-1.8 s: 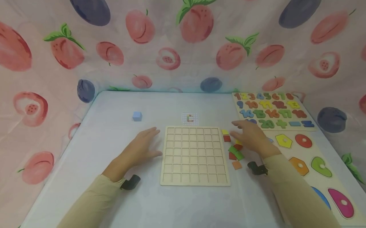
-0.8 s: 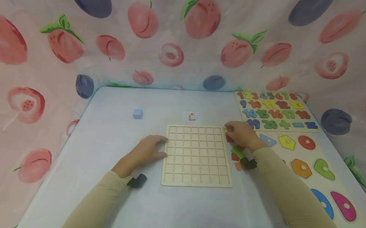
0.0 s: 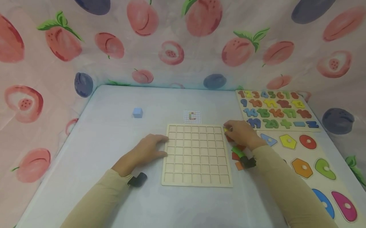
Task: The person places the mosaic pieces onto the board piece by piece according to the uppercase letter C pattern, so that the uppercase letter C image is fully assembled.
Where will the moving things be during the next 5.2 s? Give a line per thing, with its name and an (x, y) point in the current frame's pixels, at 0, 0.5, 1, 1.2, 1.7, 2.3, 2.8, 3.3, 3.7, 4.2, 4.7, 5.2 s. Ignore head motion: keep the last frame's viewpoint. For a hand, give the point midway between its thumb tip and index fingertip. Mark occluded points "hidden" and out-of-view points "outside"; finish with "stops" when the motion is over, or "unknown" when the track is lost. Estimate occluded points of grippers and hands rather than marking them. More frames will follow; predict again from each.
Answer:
yellow square mosaic tile: (226, 130) (222, 128) (210, 131) (206, 133) (203, 134) stops
right hand: (226, 128) (222, 127) (210, 130) (206, 132) (203, 133) (202, 133) (202, 134) (209, 132) (225, 133) (231, 136) stops

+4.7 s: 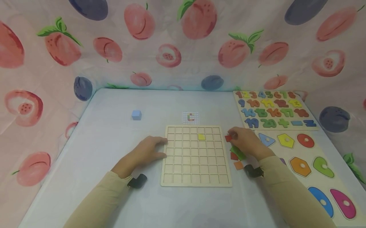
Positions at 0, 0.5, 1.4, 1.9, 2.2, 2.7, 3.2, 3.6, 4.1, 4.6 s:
red square mosaic tile: (228, 138) (228, 138) (227, 136) (220, 135) (214, 134) (204, 135) (198, 135) (195, 137) stops
right hand: (230, 137) (230, 137) (228, 135) (221, 134) (215, 133) (206, 134) (200, 134) (197, 135) stops

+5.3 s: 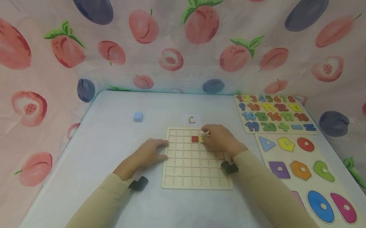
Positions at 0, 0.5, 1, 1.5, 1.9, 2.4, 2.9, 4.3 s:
yellow quarter-circle mosaic tile: hidden hidden hidden (240, 144) (240, 144) (237, 141) (235, 140) (233, 139)
right hand: (203, 134) (222, 134) (237, 137) (241, 139) (240, 140) (237, 138) stops

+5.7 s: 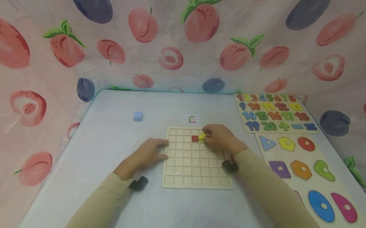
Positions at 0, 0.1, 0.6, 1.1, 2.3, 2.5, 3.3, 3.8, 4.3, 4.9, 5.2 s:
yellow quarter-circle mosaic tile: (202, 136) (199, 136) (191, 137) (189, 138) stops
right hand: (204, 134) (202, 134) (194, 135) (191, 136) (190, 136) (193, 134) (224, 130) (235, 144) (239, 147) (235, 145) (235, 146)

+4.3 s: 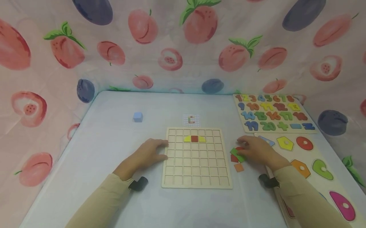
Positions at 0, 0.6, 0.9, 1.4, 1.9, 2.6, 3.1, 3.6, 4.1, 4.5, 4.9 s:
green square mosaic tile: (234, 151) (231, 148) (230, 148) (230, 148) (228, 146) (220, 144) (209, 146) (198, 146) (192, 146) (189, 146) (188, 145)
right hand: (238, 147) (234, 145) (234, 146) (232, 146) (230, 145) (222, 143) (211, 145) (200, 145) (193, 144) (191, 144) (190, 143)

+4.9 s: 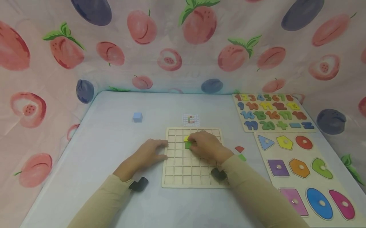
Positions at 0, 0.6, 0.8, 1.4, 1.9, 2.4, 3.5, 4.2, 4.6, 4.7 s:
right hand: (190, 143) (189, 143) (189, 143) (191, 141) (210, 136) (230, 142) (242, 155) stops

